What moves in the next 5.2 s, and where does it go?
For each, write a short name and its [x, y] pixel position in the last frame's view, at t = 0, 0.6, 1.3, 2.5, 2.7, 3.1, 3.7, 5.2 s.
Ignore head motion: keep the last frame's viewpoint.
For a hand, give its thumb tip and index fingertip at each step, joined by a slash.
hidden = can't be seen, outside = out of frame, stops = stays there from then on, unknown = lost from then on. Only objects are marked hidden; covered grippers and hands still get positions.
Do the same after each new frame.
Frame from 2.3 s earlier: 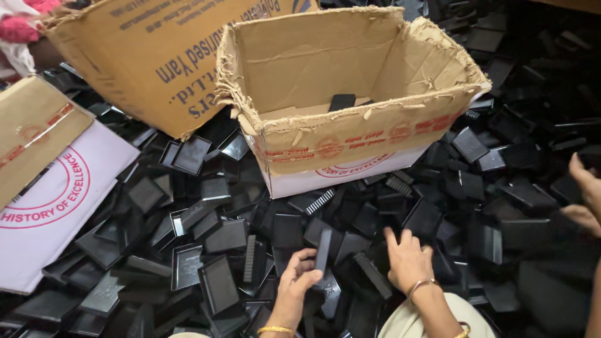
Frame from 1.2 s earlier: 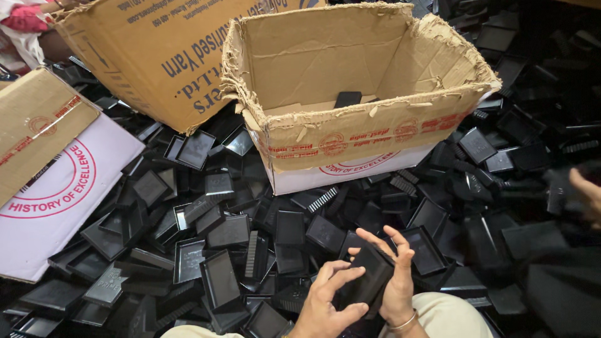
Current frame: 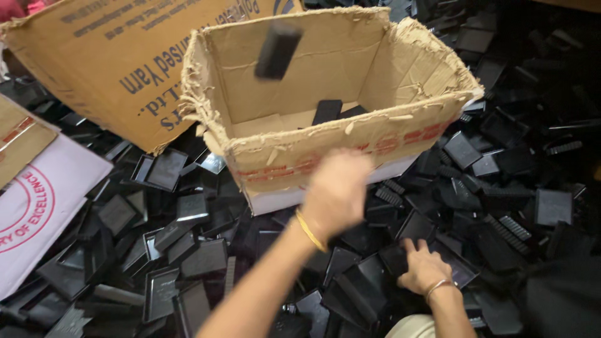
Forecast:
black plastic case half: hidden [344, 218] [332, 279] [281, 75] hidden hidden hidden hidden
black plastic case half: [394, 261] [378, 260] [346, 273] [282, 77] hidden hidden hidden hidden
black plastic case half: hidden hidden hidden hidden hidden hidden [288, 278] [319, 278]
black plastic case half: hidden hidden hidden hidden hidden [412, 241] [400, 244] [328, 272]
left hand: [356, 180]/[361, 168] [334, 224]/[335, 210] [336, 312]/[334, 274] [353, 193]/[357, 185] [353, 242]/[353, 228] [404, 230]/[384, 224] [269, 285]/[257, 248] [325, 316]/[318, 268]
right hand: [399, 282]/[407, 240] [384, 255]/[397, 232] [357, 306]/[346, 242] [406, 259]/[427, 238] [400, 266]/[416, 237] [390, 267]/[404, 255] [425, 234]/[438, 211] [341, 300]/[342, 229]

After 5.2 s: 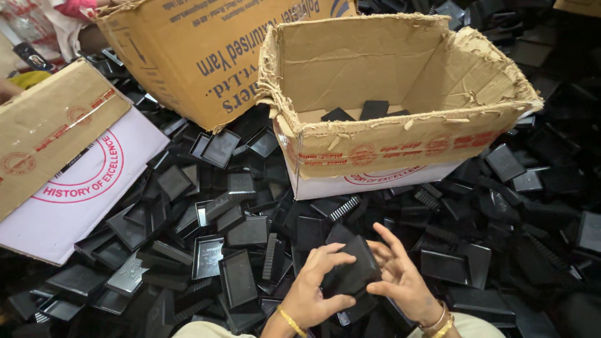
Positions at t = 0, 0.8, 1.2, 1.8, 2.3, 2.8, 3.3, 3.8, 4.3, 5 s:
black plastic case half: [348, 269] [358, 255] [361, 253] [306, 111] hidden hidden hidden hidden hidden hidden
black plastic case half: [358, 264] [359, 257] [363, 249] [306, 111] hidden hidden hidden hidden hidden hidden
black plastic case half: hidden hidden hidden hidden [366, 223] [365, 271] [369, 260] [370, 244] [382, 247] [382, 247]
black plastic case half: hidden hidden hidden hidden [435, 239] [377, 266] [376, 260] [373, 248] [387, 250] [387, 252]
left hand: [351, 304]/[350, 258] [347, 282]/[339, 252] [337, 271]/[336, 235] [374, 217]/[377, 212] [367, 261]/[371, 247] [373, 298]/[368, 261] [367, 296]/[368, 260] [353, 266]/[346, 229] [374, 278]/[363, 241] [377, 279]/[384, 244]
right hand: [368, 291]/[374, 225] [372, 261]/[368, 235] [379, 254]/[376, 243] [425, 288]/[418, 266] [425, 251]/[448, 227] [377, 272]/[372, 234] [384, 284]/[375, 231] [379, 255]/[389, 218] [390, 255]/[390, 220] [387, 270]/[401, 222]

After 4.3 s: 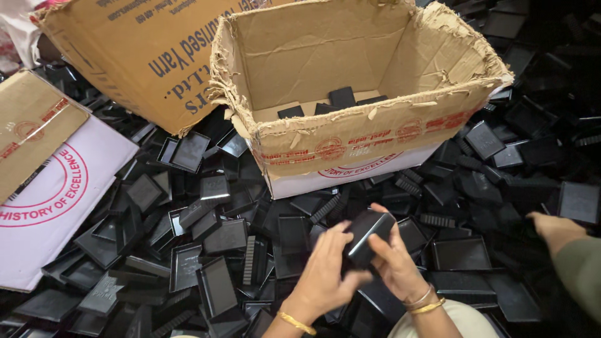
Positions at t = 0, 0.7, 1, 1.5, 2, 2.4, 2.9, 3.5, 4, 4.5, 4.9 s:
black plastic case half: [367, 237] [367, 237] [368, 234] [319, 13] hidden hidden hidden hidden hidden hidden hidden
black plastic case half: [372, 239] [372, 242] [369, 237] [320, 14] hidden hidden hidden hidden hidden hidden hidden
black plastic case half: hidden hidden hidden hidden [490, 219] [506, 225] [488, 219] [477, 221] [362, 247] [342, 259] [336, 263]
black plastic case half: hidden hidden hidden hidden hidden hidden hidden hidden [345, 257] [332, 265] [335, 260]
left hand: [360, 269]/[346, 233] [362, 270]/[367, 234] [352, 267]/[343, 234] [333, 104]/[330, 60] [413, 225]/[420, 213] [402, 249]/[405, 231] [427, 206]/[430, 189] [416, 222]/[414, 210] [328, 280]/[329, 250] [343, 298]/[337, 257] [318, 280]/[314, 256]
right hand: [376, 244]/[374, 208] [373, 259]/[385, 208] [379, 247]/[376, 216] [457, 267]/[456, 238] [469, 228]/[507, 221] [488, 231]/[532, 233] [465, 233]/[519, 225] [457, 236]/[505, 224] [361, 270]/[355, 228] [342, 293]/[335, 229] [347, 268]/[343, 248]

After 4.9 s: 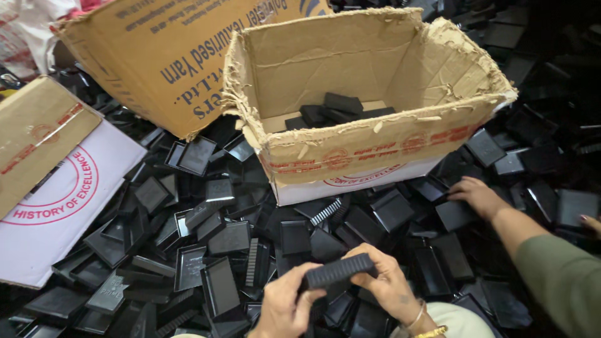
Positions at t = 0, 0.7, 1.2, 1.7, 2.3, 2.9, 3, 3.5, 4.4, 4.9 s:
black plastic case half: [339, 271] [289, 128] [289, 128] [289, 128] hidden hidden hidden hidden hidden hidden
black plastic case half: [338, 269] [289, 128] [289, 128] [289, 128] hidden hidden hidden hidden hidden hidden
black plastic case half: hidden hidden hidden hidden [329, 263] [338, 261] [338, 263] [347, 258] hidden hidden
black plastic case half: hidden hidden hidden hidden [349, 248] [349, 257] [349, 259] [349, 262] hidden hidden
black plastic case half: hidden hidden hidden hidden hidden hidden hidden hidden [384, 229] [327, 281]
left hand: [320, 288]/[317, 264] [388, 220]/[397, 216] [434, 259]/[432, 243] [404, 265]/[407, 264] [338, 281]/[330, 247] [340, 293]/[337, 255] [339, 296]/[337, 259] [324, 281]/[326, 254] [287, 214]/[276, 211] [304, 293]/[298, 266]
right hand: [349, 277]/[346, 256] [350, 303]/[360, 280] [339, 323]/[342, 300] [345, 319]/[342, 291] [355, 269]/[352, 234] [357, 284]/[353, 227] [355, 289]/[351, 229] [359, 268]/[355, 235] [373, 248]/[388, 212] [331, 264]/[324, 249]

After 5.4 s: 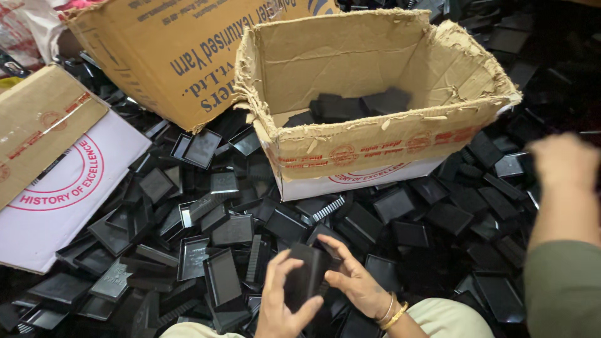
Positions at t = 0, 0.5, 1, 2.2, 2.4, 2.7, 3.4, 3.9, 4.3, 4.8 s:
black plastic case half: [303, 275] [319, 261] [348, 234] hidden hidden hidden hidden hidden hidden hidden
black plastic case half: [318, 268] [326, 264] [350, 237] hidden hidden hidden hidden hidden hidden hidden
black plastic case half: hidden hidden hidden [311, 245] [307, 251] [300, 255] [327, 265] [331, 266] [341, 252] [314, 39]
black plastic case half: hidden hidden hidden hidden hidden hidden [350, 263] [342, 263] [342, 255] [317, 42]
left hand: [320, 298]/[302, 262] [324, 299]/[320, 262] [316, 241]/[323, 213] [324, 258]/[304, 227] [319, 265]/[299, 235] [303, 264]/[288, 234] [331, 292]/[330, 256] [341, 294]/[337, 260] [326, 273]/[320, 247] [292, 104]/[284, 58]
right hand: [326, 280]/[316, 241] [337, 271]/[331, 232] [351, 247]/[356, 226] [393, 260]/[394, 234] [393, 256]/[397, 234] [400, 239]/[429, 216] [350, 289]/[350, 251] [349, 288]/[356, 236] [358, 258]/[350, 232] [350, 280]/[337, 264]

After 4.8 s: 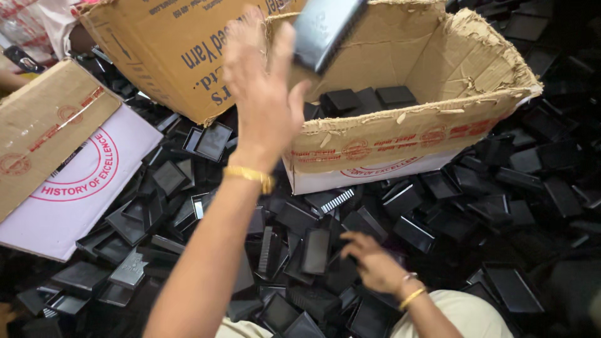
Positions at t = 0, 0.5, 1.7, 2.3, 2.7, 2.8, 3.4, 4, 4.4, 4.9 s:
black plastic case half: [316, 251] [326, 237] [341, 242] hidden hidden hidden hidden hidden hidden hidden
black plastic case half: hidden [337, 274] [342, 246] hidden hidden hidden hidden hidden hidden hidden
black plastic case half: hidden [360, 226] [360, 226] [357, 231] [363, 244] [373, 243] [381, 237] [371, 240] [372, 241] [372, 245]
black plastic case half: hidden hidden hidden hidden hidden hidden [217, 204] [205, 207] [200, 207] [200, 207]
black plastic case half: [235, 268] [235, 268] [235, 268] [235, 268] [235, 268] [235, 268] [235, 268] [235, 268] [252, 280] [259, 287]
left hand: [304, 96]/[296, 49] [325, 259]/[314, 223] [331, 259]/[325, 238] [328, 219]/[323, 194] [311, 265]/[309, 230] [301, 253]/[292, 225] [234, 202]/[233, 201] [245, 217]/[249, 211] [246, 237]/[235, 237] [252, 257]/[255, 212]
right hand: [358, 272]/[346, 256] [347, 293]/[343, 270] [353, 252]/[351, 234] [348, 254]/[361, 228] [381, 241]/[367, 212] [394, 232]/[377, 211] [399, 218]/[381, 207] [387, 223]/[372, 210] [386, 224]/[370, 211] [384, 227]/[370, 213]

